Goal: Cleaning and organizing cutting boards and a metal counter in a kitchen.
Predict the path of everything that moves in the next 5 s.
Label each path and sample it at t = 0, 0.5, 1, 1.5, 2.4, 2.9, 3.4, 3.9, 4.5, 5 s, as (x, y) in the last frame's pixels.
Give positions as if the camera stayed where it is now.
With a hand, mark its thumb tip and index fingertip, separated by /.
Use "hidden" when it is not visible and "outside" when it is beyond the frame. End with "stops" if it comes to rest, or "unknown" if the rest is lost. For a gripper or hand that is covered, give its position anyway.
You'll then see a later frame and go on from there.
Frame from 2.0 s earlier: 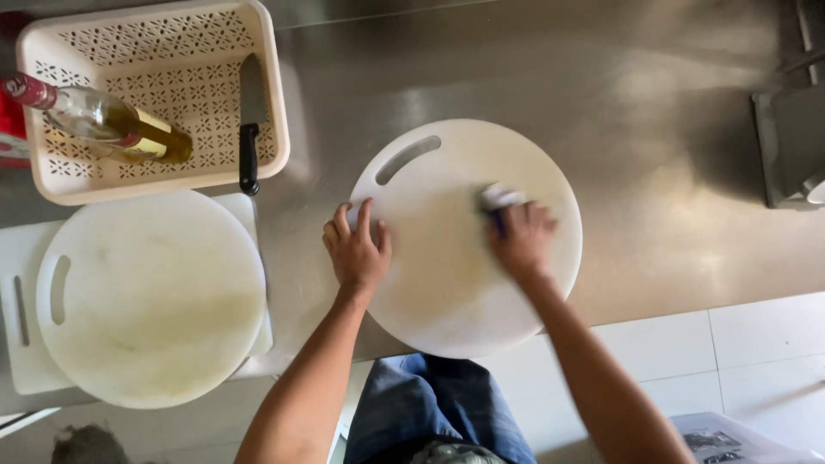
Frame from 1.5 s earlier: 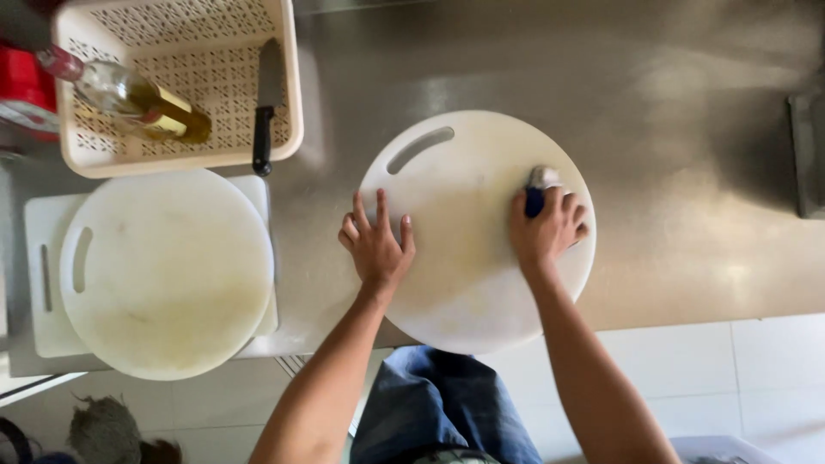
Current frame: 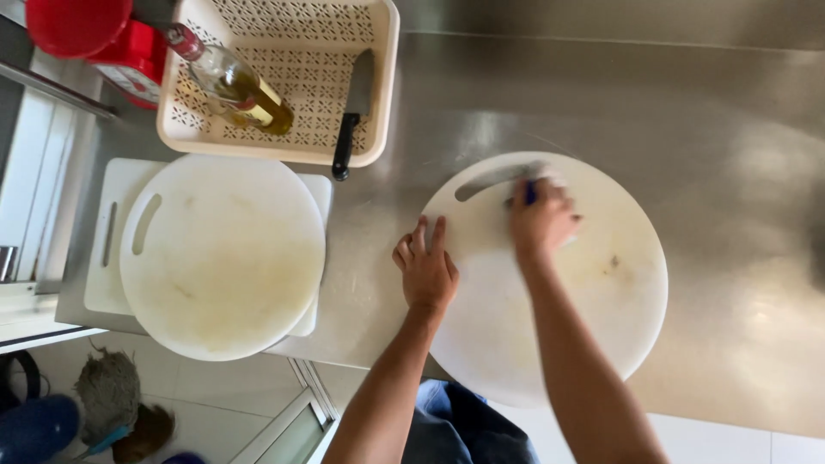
round white cutting board: (544, 277) (545, 283) (537, 279) (544, 274) (535, 289) (522, 287) (538, 282) (546, 292) (536, 304) (536, 304)
blue and brown cleaning rag: (532, 186) (573, 190) (561, 245) (583, 246) (590, 311) (464, 344) (572, 324) (568, 363) (576, 449) (554, 431)
left hand: (442, 253)/(440, 219) (442, 251)/(437, 217) (439, 254)/(441, 225) (457, 295)/(456, 268) (446, 326)/(448, 293) (452, 370)/(442, 296) (482, 382)/(459, 306) (458, 378)/(472, 327) (446, 410)/(450, 380) (535, 462)/(547, 414)
right hand: (522, 181)/(540, 184) (557, 186)/(578, 187) (561, 241)/(580, 245) (584, 253)/(608, 253) (587, 313)/(611, 315) (462, 364)/(472, 341) (561, 336)/(591, 310) (567, 363)/(586, 346) (609, 462)/(606, 456) outside/(570, 443)

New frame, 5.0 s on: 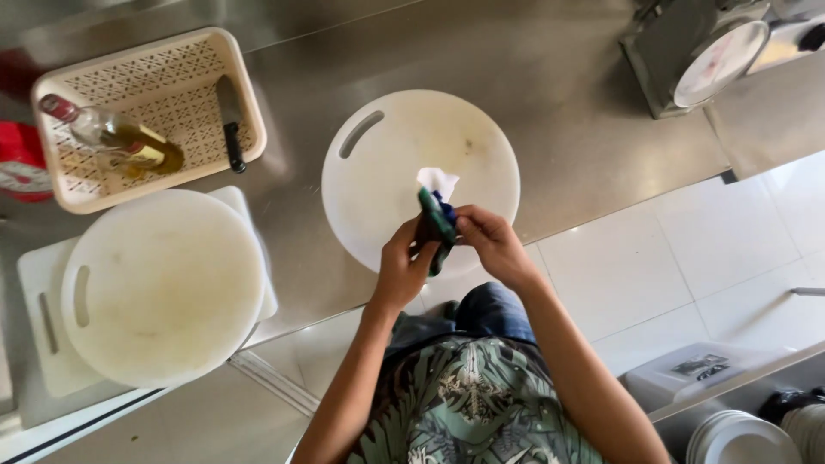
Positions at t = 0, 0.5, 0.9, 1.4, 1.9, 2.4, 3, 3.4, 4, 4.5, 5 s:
round white cutting board: (420, 180) (420, 180) (435, 191) (437, 182) (439, 181) (444, 174) (441, 169) (441, 171) (433, 172) stops
blue and brown cleaning rag: (436, 217) (493, 158) (492, 123) (459, 143) (465, 121) (434, 81) (389, 91) (354, 130) (419, 146) (538, 144) (570, 139)
left hand: (434, 241)/(430, 212) (476, 192)/(464, 173) (455, 200)/(421, 172) (464, 196)/(416, 157) (455, 196)/(420, 158) (374, 189)/(346, 161) (379, 200)/(347, 158) (379, 203)/(349, 160) (399, 130)/(393, 131) (524, 123)/(512, 133) (483, 146)/(486, 170)
right hand: (460, 221)/(446, 217) (503, 170)/(502, 164) (501, 125)/(493, 121) (468, 179)/(450, 149) (475, 140)/(467, 121) (444, 92)/(443, 85) (404, 104)/(399, 91) (371, 147)/(360, 135) (437, 152)/(426, 154) (538, 155)/(539, 149) (567, 148)/(566, 131)

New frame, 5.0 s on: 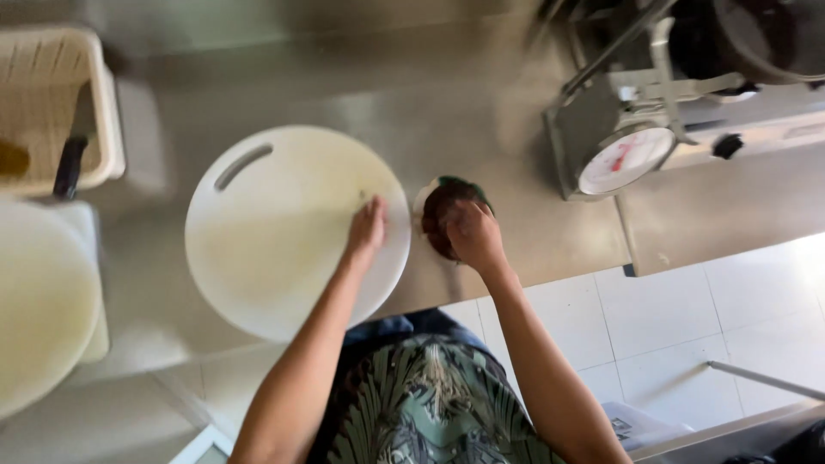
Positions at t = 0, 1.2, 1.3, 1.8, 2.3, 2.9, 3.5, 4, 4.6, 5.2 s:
round white cutting board: (298, 233) (313, 221) (314, 219) (320, 234) (307, 245) (203, 343) (140, 363) (168, 335) (185, 320) (171, 322)
blue and brown cleaning rag: (451, 215) (483, 230) stops
left hand: (378, 199)/(386, 220) (218, 223)/(223, 224) (218, 215)/(234, 222) (203, 233)/(221, 223) (191, 303)/(187, 289) (102, 450)/(96, 439) outside (101, 435)/(99, 438) (120, 422)/(126, 418) (99, 431)/(57, 430)
right hand: (452, 221)/(458, 202) (428, 202)/(436, 192) (428, 204)/(435, 195) (411, 218)/(443, 209) (395, 196)/(419, 188) (293, 275)/(293, 244) (233, 293)/(227, 284) (263, 280)/(264, 262) (264, 265)/(269, 250) (251, 277)/(266, 264)

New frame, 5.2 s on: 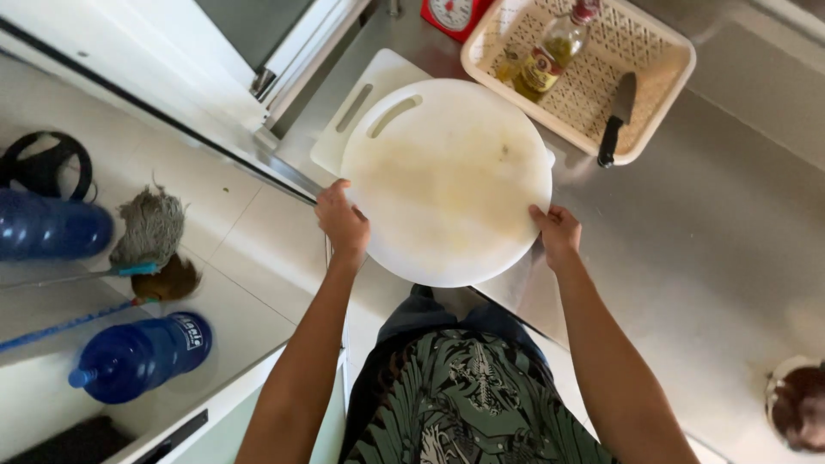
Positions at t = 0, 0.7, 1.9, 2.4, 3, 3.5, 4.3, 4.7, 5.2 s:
round white cutting board: (446, 183) (418, 141) stops
blue and brown cleaning rag: (798, 403) (798, 403) outside outside outside outside outside outside (815, 416)
gray metal kitchen scale: outside outside outside outside outside outside (658, 287) (608, 243) (596, 242)
left hand: (354, 207)/(345, 183) (544, 232)/(551, 217) outside (717, 430)/(736, 435) outside outside (783, 423)/(778, 374) (745, 369)/(706, 308) (732, 342)/(752, 272)
right hand: (532, 207)/(541, 208) (627, 313)/(642, 296) outside outside outside outside outside (783, 388)/(802, 373) (751, 385)/(769, 371)

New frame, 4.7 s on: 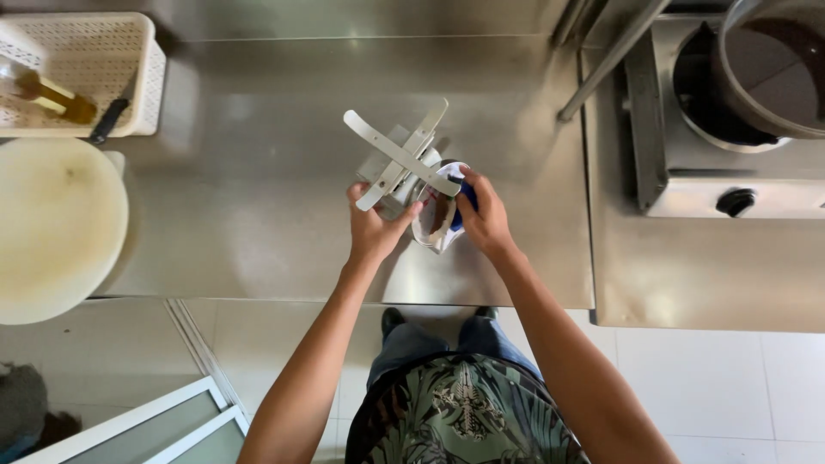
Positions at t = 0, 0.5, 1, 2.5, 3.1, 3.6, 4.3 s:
blue and brown cleaning rag: (451, 206) (442, 204) (432, 184) (439, 157) (440, 164) (453, 167) (459, 161)
gray metal kitchen scale: (407, 174) (401, 178) (431, 182) (425, 176) stops
left hand: (419, 204)/(373, 181) (406, 191)/(360, 135) (421, 177)/(389, 138) (414, 159)/(380, 137) (411, 157)/(374, 133) (417, 156)/(375, 129) (418, 157)/(376, 134)
right hand: (462, 195)/(462, 176) (458, 209)/(456, 190) (450, 188)/(463, 161) (453, 165)/(462, 142) (448, 180)/(456, 161) (471, 164)/(473, 153) (473, 158)/(476, 144)

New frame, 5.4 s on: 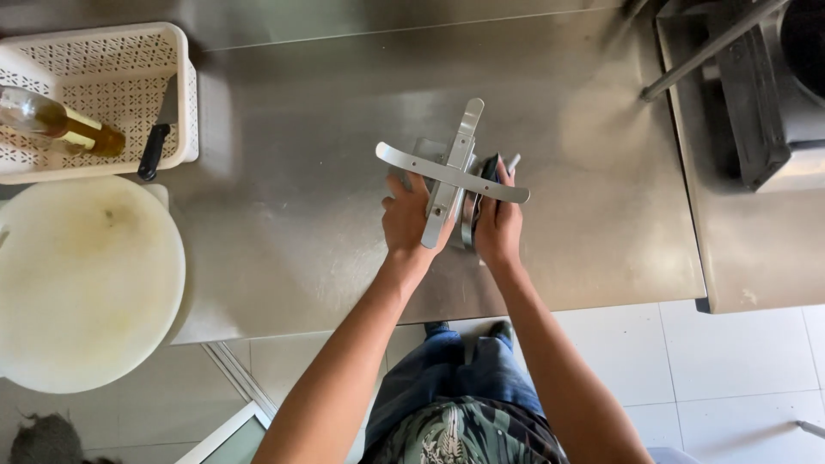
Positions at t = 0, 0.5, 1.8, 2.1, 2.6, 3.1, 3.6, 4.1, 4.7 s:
blue and brown cleaning rag: (495, 180) (510, 230) (687, 254) (687, 254) (687, 254) (687, 254) hidden hidden hidden
gray metal kitchen scale: (451, 187) (457, 192) (538, 231) (517, 249) (375, 385) (269, 412) (169, 358) (121, 325) (48, 331)
left hand: (459, 195)/(404, 164) (455, 200)/(406, 169) (551, 238)/(496, 212) (538, 261)/(477, 247) (373, 420)/(300, 434) (255, 440)/outside (153, 379)/(77, 404) (102, 337)/(40, 357) (20, 371)/outside
right hand: (493, 188)/(502, 160) (517, 197)/(520, 184) (575, 236)/(576, 213) (556, 238)/(553, 217) (409, 349)/(404, 320) (307, 366)/(300, 343) (229, 304)/(203, 293) (161, 293)/(147, 274) (143, 301)/(109, 264)

